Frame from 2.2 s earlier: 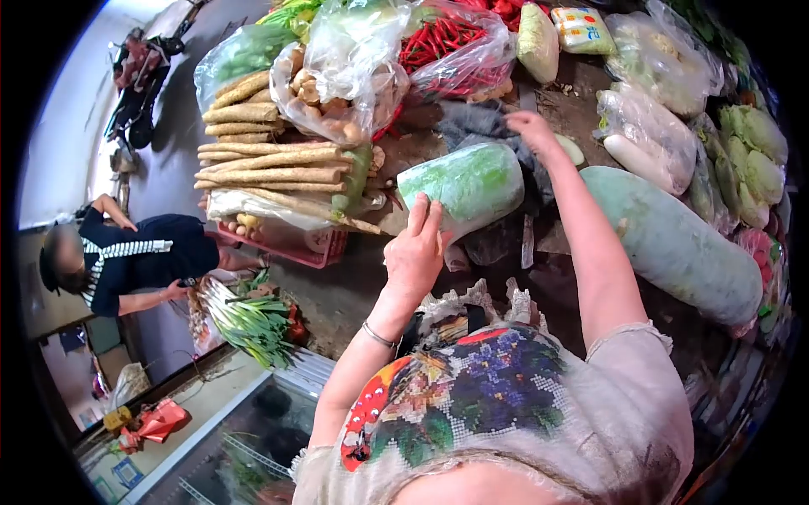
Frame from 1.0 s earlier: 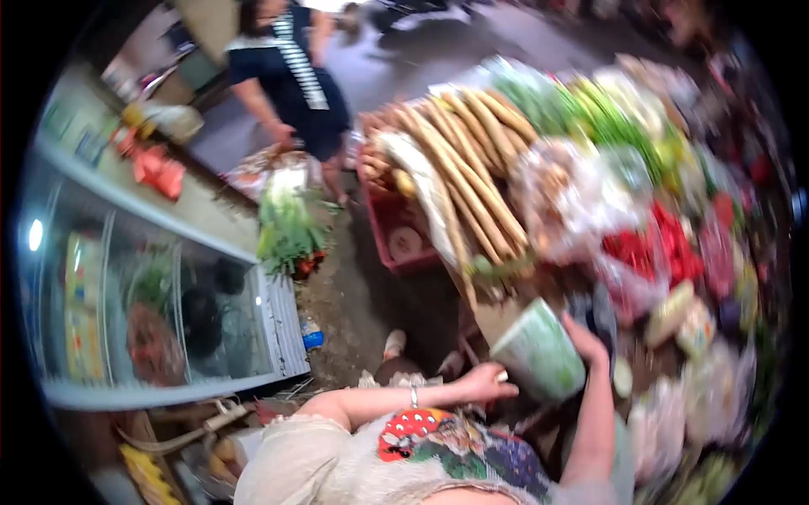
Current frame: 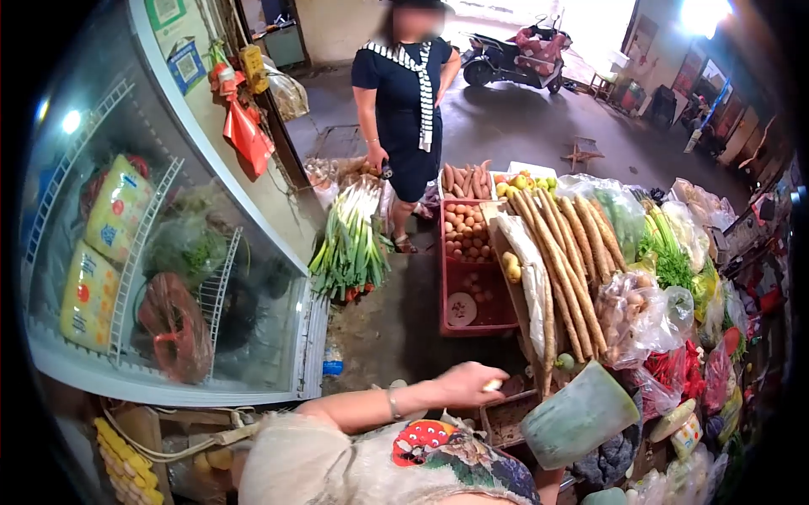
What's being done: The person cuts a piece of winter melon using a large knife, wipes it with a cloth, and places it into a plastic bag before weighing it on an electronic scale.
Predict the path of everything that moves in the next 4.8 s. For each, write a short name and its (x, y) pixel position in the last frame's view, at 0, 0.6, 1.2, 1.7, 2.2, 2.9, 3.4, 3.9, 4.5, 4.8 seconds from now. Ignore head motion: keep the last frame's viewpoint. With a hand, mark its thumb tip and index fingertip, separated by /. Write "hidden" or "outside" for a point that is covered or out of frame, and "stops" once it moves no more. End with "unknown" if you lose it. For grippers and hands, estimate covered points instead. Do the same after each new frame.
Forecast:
small piece of bread: (493, 384) (341, 364) hidden hidden hidden hidden (349, 132) (428, 35) hidden hidden
left hand: (498, 398)/(499, 381) (344, 373)/(343, 358) (311, 345)/(315, 351) (307, 315)/(309, 314) (336, 263)/(337, 264) (352, 189)/(352, 187) (357, 132)/(357, 136) (432, 37)/(435, 36) (462, 19)/(466, 19) (480, 17)/(483, 17)

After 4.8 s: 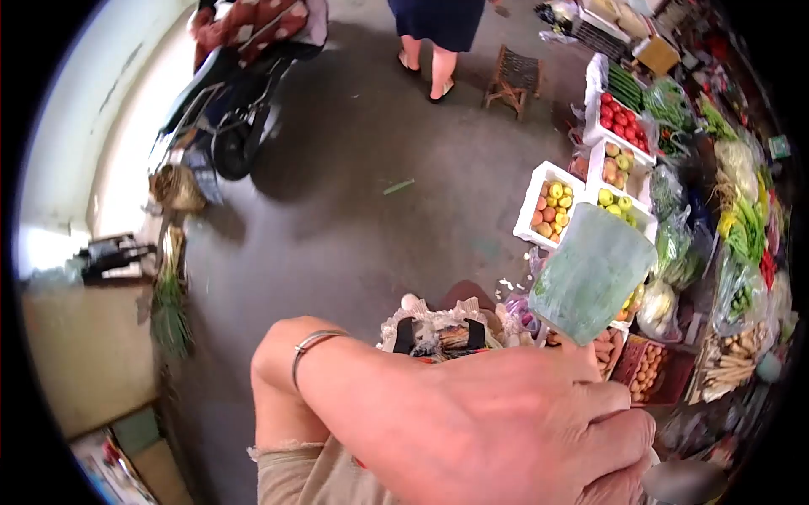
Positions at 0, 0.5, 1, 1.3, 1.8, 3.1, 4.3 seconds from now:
cut piece of winter melon: hidden hidden hidden outside outside (637, 14) (670, 28)
small piece of bread: hidden hidden outside outside outside outside (666, 21)
left hand: (601, 462)/(616, 441) (568, 3)/outside outside outside outside outside (668, 24)/(666, 23)

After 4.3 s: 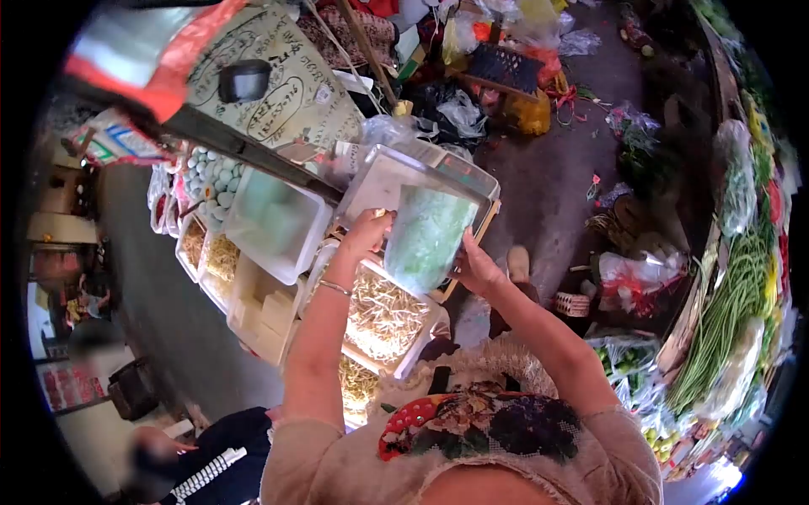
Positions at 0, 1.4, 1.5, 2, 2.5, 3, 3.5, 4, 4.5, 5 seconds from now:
cut piece of winter melon: (427, 237) (428, 219) stops
small piece of bread: (378, 215) (432, 279) (468, 268) (551, 185) (566, 207) (568, 217) (573, 188) (566, 178) stops
left hand: (393, 214)/(391, 224) (430, 257)/(433, 259) (465, 247)/(469, 247) (542, 171)/(546, 168) (552, 204)/(551, 199) (555, 222)/(552, 218) (558, 194)/(555, 193) (549, 175)/(549, 178) stops
right hand: (470, 227)/(442, 237) (491, 114)/(492, 122) (486, 103)/(488, 110) (481, 108)/(484, 113) (544, 186)/(543, 190) (547, 186)/(543, 192) (541, 173)/(542, 180) (452, 137)/(440, 145) (449, 140)/(435, 150) (442, 139)/(430, 149)

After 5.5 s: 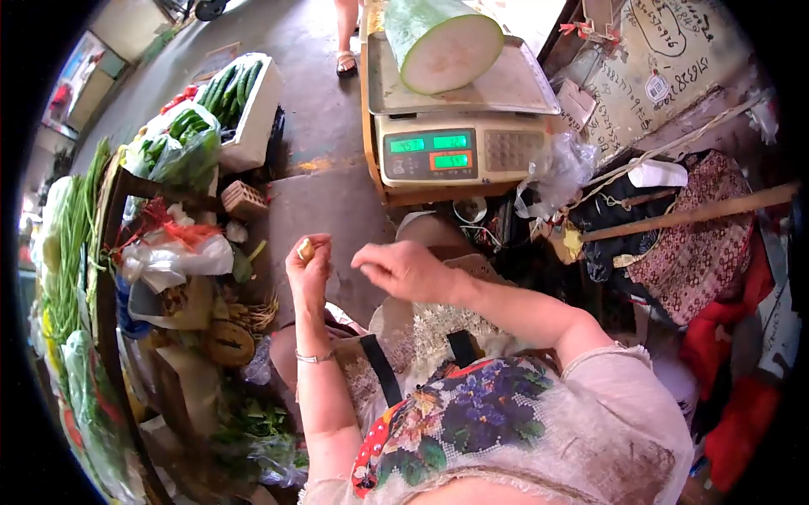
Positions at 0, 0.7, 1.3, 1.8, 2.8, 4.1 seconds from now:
clear plastic bag: hidden hidden hidden hidden (198, 262) (353, 331)
small piece of bread: (305, 250) (316, 232) (309, 238) (201, 316) (187, 281) hidden
left hand: (327, 241)/(328, 237) (338, 226)/(337, 228) (323, 226)/(330, 227) (208, 295)/(209, 297) (195, 270)/(196, 274) (420, 328)/(415, 322)
right hand: (371, 267)/(364, 259) outside unknown

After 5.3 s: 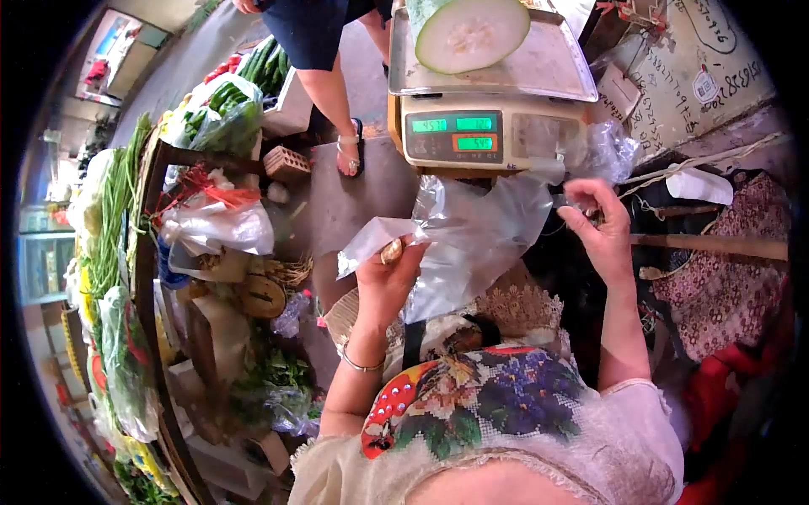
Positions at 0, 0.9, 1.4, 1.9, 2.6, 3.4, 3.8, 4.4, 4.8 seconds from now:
clear plastic bag: (461, 240) (457, 257) (450, 253) (450, 243) (438, 242) (425, 245) (423, 272) (500, 156) (451, 129)
small piece of bread: (392, 250) (370, 270) (371, 272) (426, 296) (416, 288) (274, 291) (323, 222) (319, 286) hidden
left hand: (419, 244)/(416, 243) (398, 263)/(392, 259) (393, 256)/(386, 253) (459, 295)/(455, 293) (449, 288)/(452, 284) (291, 286)/(297, 277) (340, 215)/(346, 214) (346, 264)/(350, 256) (396, 137)/(400, 114)
right hand: (557, 215)/(565, 195) (484, 272)/(494, 259) (478, 274)/(483, 274) (458, 292)/(466, 287) (467, 279)/(482, 271) (563, 159)/(557, 152) (476, 294)/(443, 266) (531, 138)/(533, 102) (556, 112)/(552, 57)

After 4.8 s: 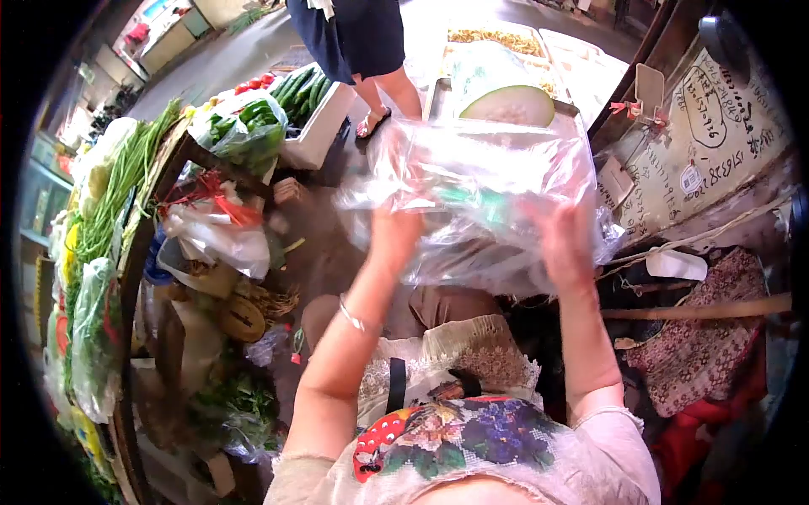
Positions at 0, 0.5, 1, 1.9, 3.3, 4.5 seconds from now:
clear plastic bag: (480, 202) (503, 126) (497, 115) (493, 92) (503, 84) hidden
small piece of bread: hidden hidden hidden hidden (326, 230) (276, 255)
left hand: (431, 200)/(438, 180) (440, 93)/(439, 88) (453, 83)/(461, 87) (479, 30)/(466, 2) (337, 220)/(346, 211) (282, 248)/(288, 238)
right hand: (568, 202)/(568, 154) (584, 91)/(557, 103) (543, 79)/(515, 84) (535, 31)/(514, 25) (491, 23)/(490, 24) (99, 305)/(76, 289)

